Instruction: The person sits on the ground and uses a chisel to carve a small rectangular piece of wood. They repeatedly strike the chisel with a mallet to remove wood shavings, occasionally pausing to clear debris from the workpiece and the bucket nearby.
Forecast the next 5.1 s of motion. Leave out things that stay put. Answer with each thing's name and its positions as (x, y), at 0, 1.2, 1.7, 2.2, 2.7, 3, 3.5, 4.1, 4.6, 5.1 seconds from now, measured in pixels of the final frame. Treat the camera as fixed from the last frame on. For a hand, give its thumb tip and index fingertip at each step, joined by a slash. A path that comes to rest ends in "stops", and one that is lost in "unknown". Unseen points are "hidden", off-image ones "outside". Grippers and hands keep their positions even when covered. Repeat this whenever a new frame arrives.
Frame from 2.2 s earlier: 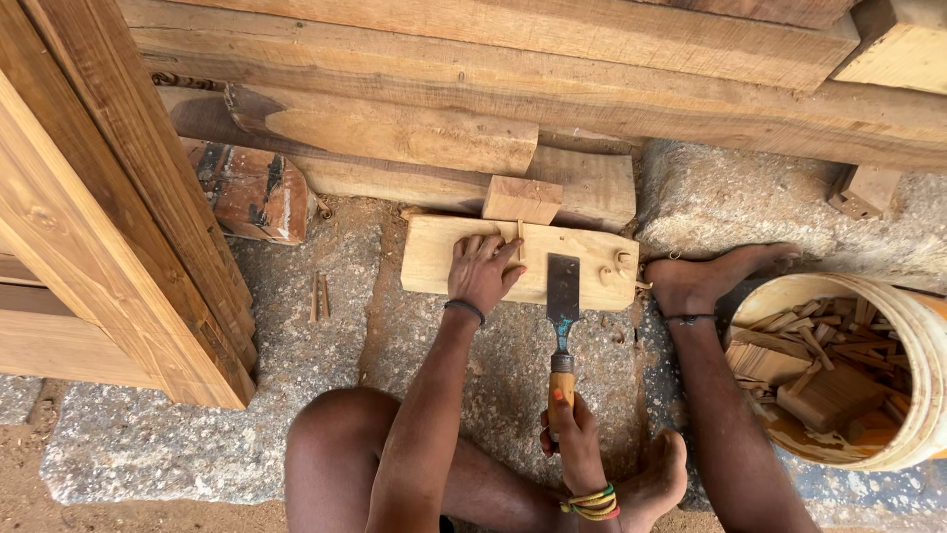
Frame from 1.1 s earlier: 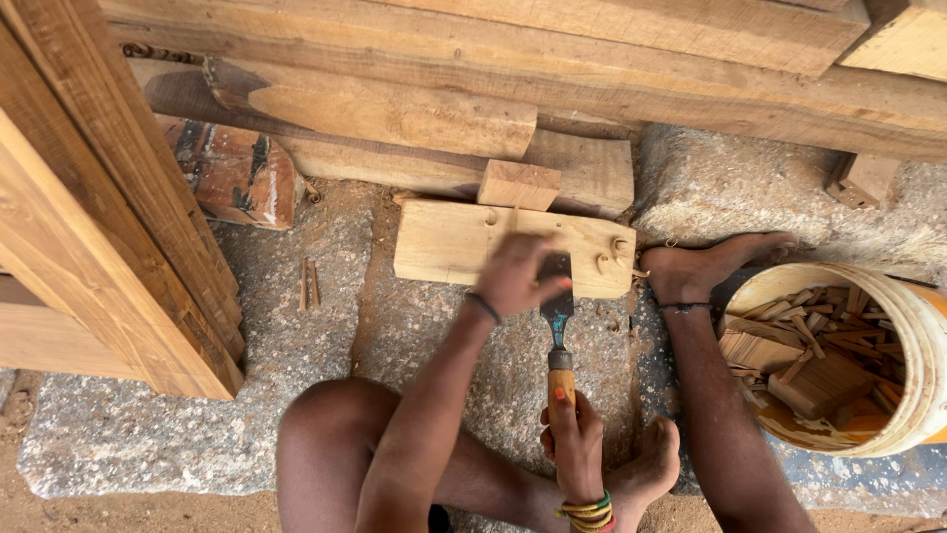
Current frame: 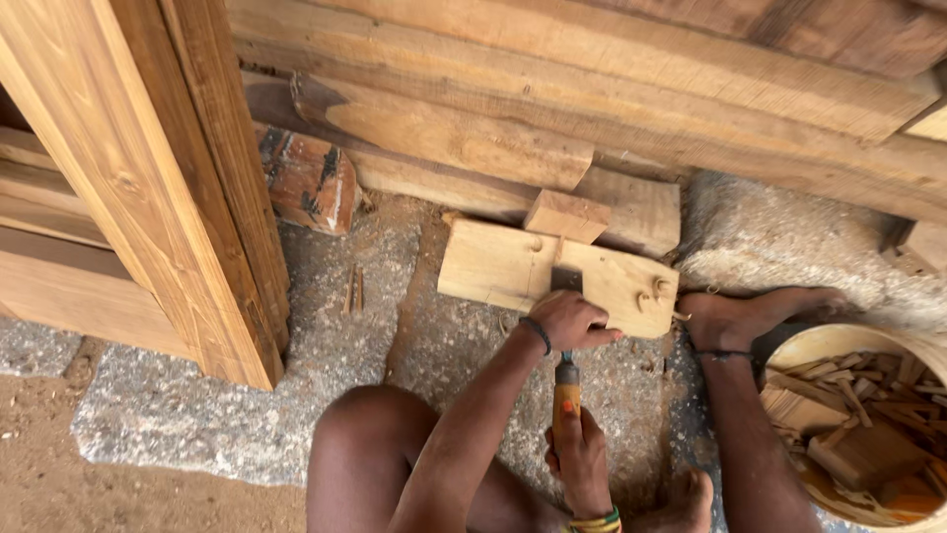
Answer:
wide chisel with wooden handle: (567, 357) (580, 347) (575, 361) (579, 363) (575, 359) (572, 352) (566, 343) (569, 323) (595, 342) (602, 365)
left hand: (619, 340)/(595, 329) (635, 341)/(617, 326) (627, 352)/(604, 339) (631, 346)/(604, 340) (625, 333)/(601, 331) (625, 328)/(604, 324) (624, 323)/(590, 319) (621, 305)/(597, 299) (558, 277)/(545, 246) (558, 275)/(542, 257)
right hand: (836, 310)/(794, 291) (836, 296)/(805, 300) (798, 261)/(806, 291) (835, 300)/(775, 257) (828, 280)/(797, 289) (842, 299)/(797, 286) (835, 296)/(812, 295) (832, 276)/(814, 292) (832, 284)/(812, 300) (849, 306)/(799, 287)

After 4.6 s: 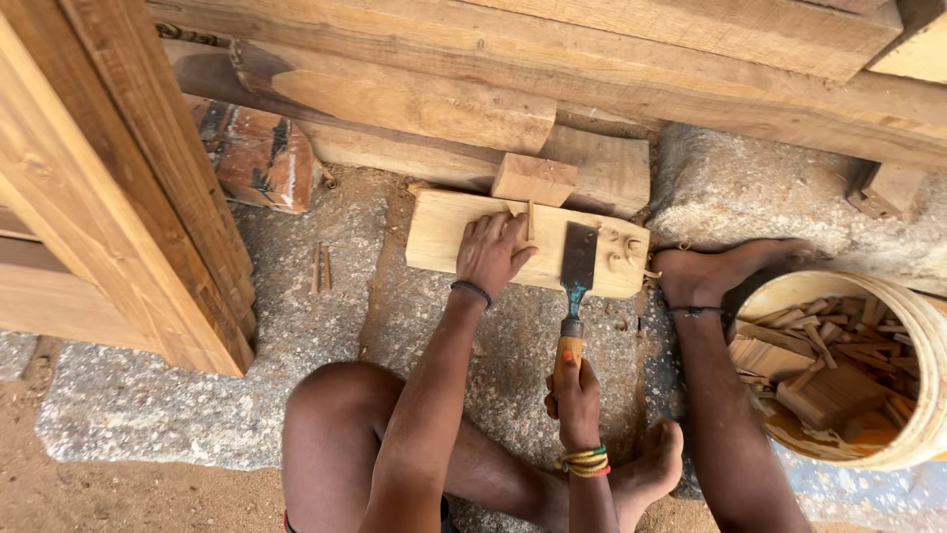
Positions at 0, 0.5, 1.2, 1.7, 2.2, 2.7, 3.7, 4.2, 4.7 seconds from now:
wide chisel with wooden handle: (574, 308) (582, 331) (569, 333) (559, 327) (554, 319) (547, 302) (568, 325) (569, 334) (572, 335)
thin wooden peg: (530, 221) (532, 218) (534, 211) (534, 211) (534, 211) (534, 211) (525, 210) (525, 211) (400, 214)
left hand: (535, 246)/(520, 216) (534, 245)/(518, 228) (617, 321)/(597, 306) (600, 300)/(582, 297) (599, 293)/(574, 293) (595, 276)/(569, 274) (530, 238)/(512, 221) (499, 220)/(503, 210) (380, 228)/(375, 220)
right hand: (799, 234)/(785, 253) (817, 255)/(772, 241) (799, 234)/(781, 253) (809, 242)/(790, 253) (808, 255)/(790, 253) (796, 257)/(788, 260) (798, 234)/(778, 248) (802, 243)/(777, 250) (789, 251)/(767, 254)

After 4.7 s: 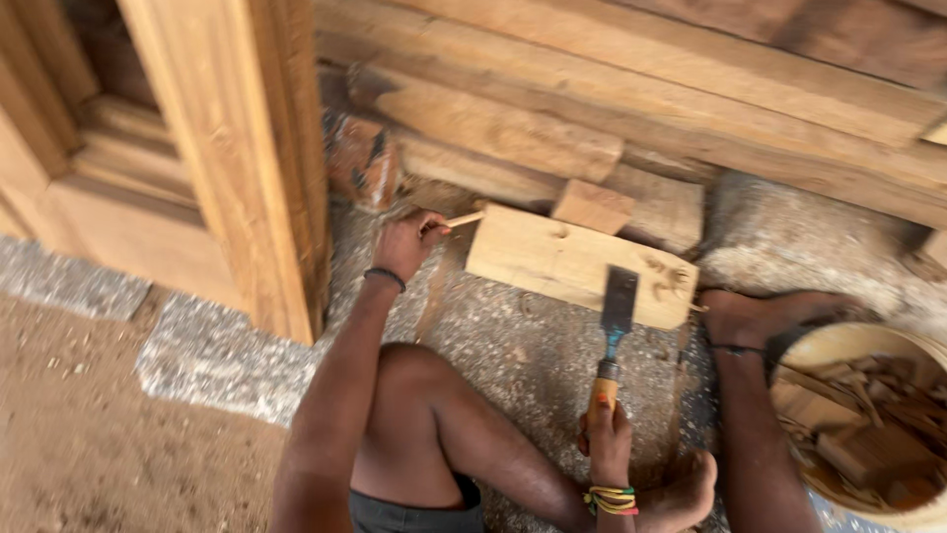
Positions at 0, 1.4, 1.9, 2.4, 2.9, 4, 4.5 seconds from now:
wide chisel with wooden handle: (611, 351) (603, 335) (570, 340) (590, 337) (583, 332) (593, 342) (599, 344)
thin wooden peg: (463, 219) (399, 259) stops
left hand: (443, 231)/(439, 224) (727, 341)/(725, 333) (867, 412)/(886, 390) (847, 438)/(867, 388) (836, 401)/(844, 373) (587, 261)/(574, 254) (587, 260)/(568, 251)
right hand: (837, 287)/(814, 291) (608, 379)/(614, 374) (706, 350)/(710, 349) (749, 331)/(754, 333) (711, 331)/(716, 330) (577, 390)/(573, 391) (586, 387)/(581, 395)

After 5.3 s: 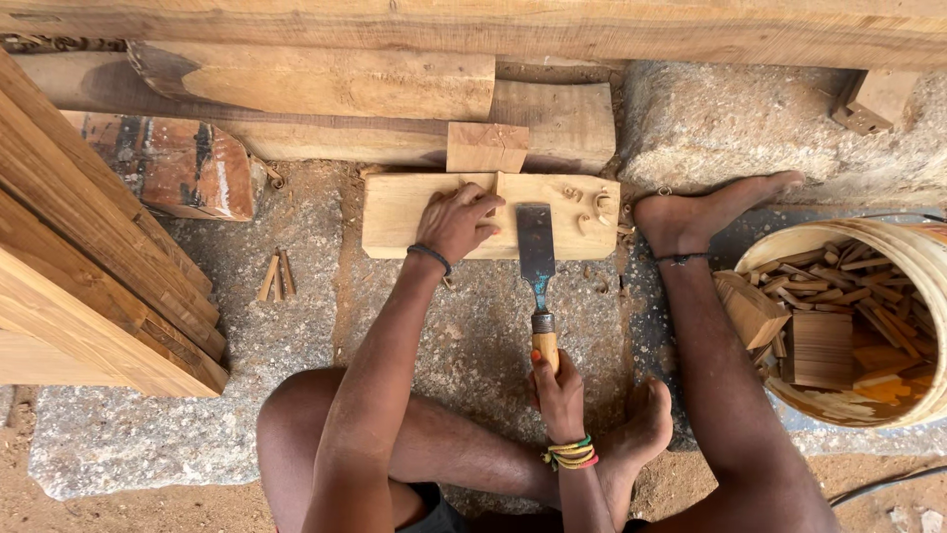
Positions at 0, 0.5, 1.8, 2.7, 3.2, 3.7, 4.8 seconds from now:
left hand: (496, 233)/(498, 205) (511, 232)/(507, 192) (497, 178)/(473, 186) (489, 219)/(470, 193) (507, 223)/(483, 169) (595, 306)/(583, 284) (584, 276)/(550, 273)
right hand: (539, 355)/(536, 364) (541, 354)/(538, 362) (535, 354)/(532, 359) (537, 348)/(537, 357) (554, 340)/(555, 350) (792, 183)/(755, 171) (540, 344)/(532, 355)

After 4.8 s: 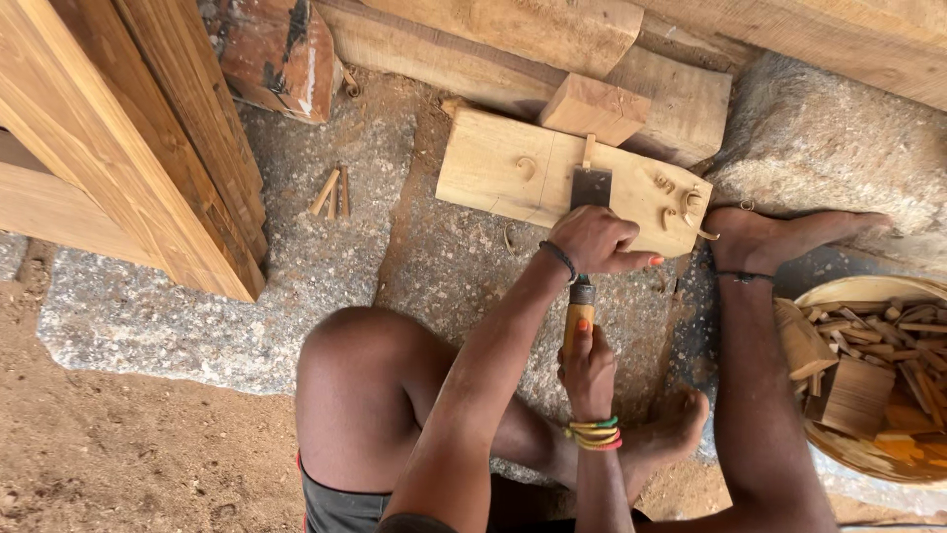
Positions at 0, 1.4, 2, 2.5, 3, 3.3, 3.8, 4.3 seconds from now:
wide chisel with wooden handle: (584, 275) (623, 289) (619, 288) stops
left hand: (652, 266)/(612, 254) (587, 180)/(573, 143) (588, 189)/(574, 146) (584, 187)/(563, 165) (578, 187)/(583, 161) (577, 182)/(575, 160) (581, 189)/(568, 162) (574, 182)/(570, 155)
right hand: (588, 324)/(571, 333) (900, 173)/(864, 210) (902, 176)/(884, 208) (931, 224)/(883, 213) (878, 160)/(887, 209) (937, 216)/(876, 201) (940, 226)/(875, 210) (941, 212)/(882, 208)

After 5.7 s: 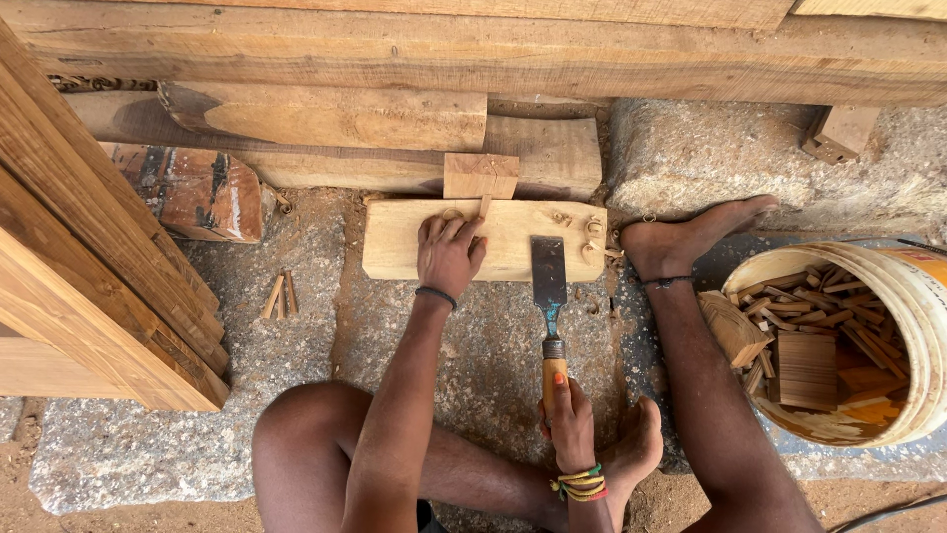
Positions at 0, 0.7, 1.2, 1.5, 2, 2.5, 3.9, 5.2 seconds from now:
wide chisel with wooden handle: (552, 329) (557, 327) (547, 327) (528, 326) (525, 322) (525, 317) (515, 307) (506, 306)
left hand: (482, 240)/(478, 221) (490, 239)/(487, 224) (489, 230)/(487, 224) (509, 245)/(487, 222) (512, 249)/(489, 220) (511, 243)/(457, 201) (511, 226)/(444, 177) (563, 290)/(533, 291)
right hand: (771, 205)/(740, 212) (770, 213)/(746, 208) (755, 200)/(754, 205) (766, 207)/(751, 209) (754, 199)/(746, 205) (766, 207)/(740, 196) (742, 208)/(732, 213) (671, 167)/(737, 200)

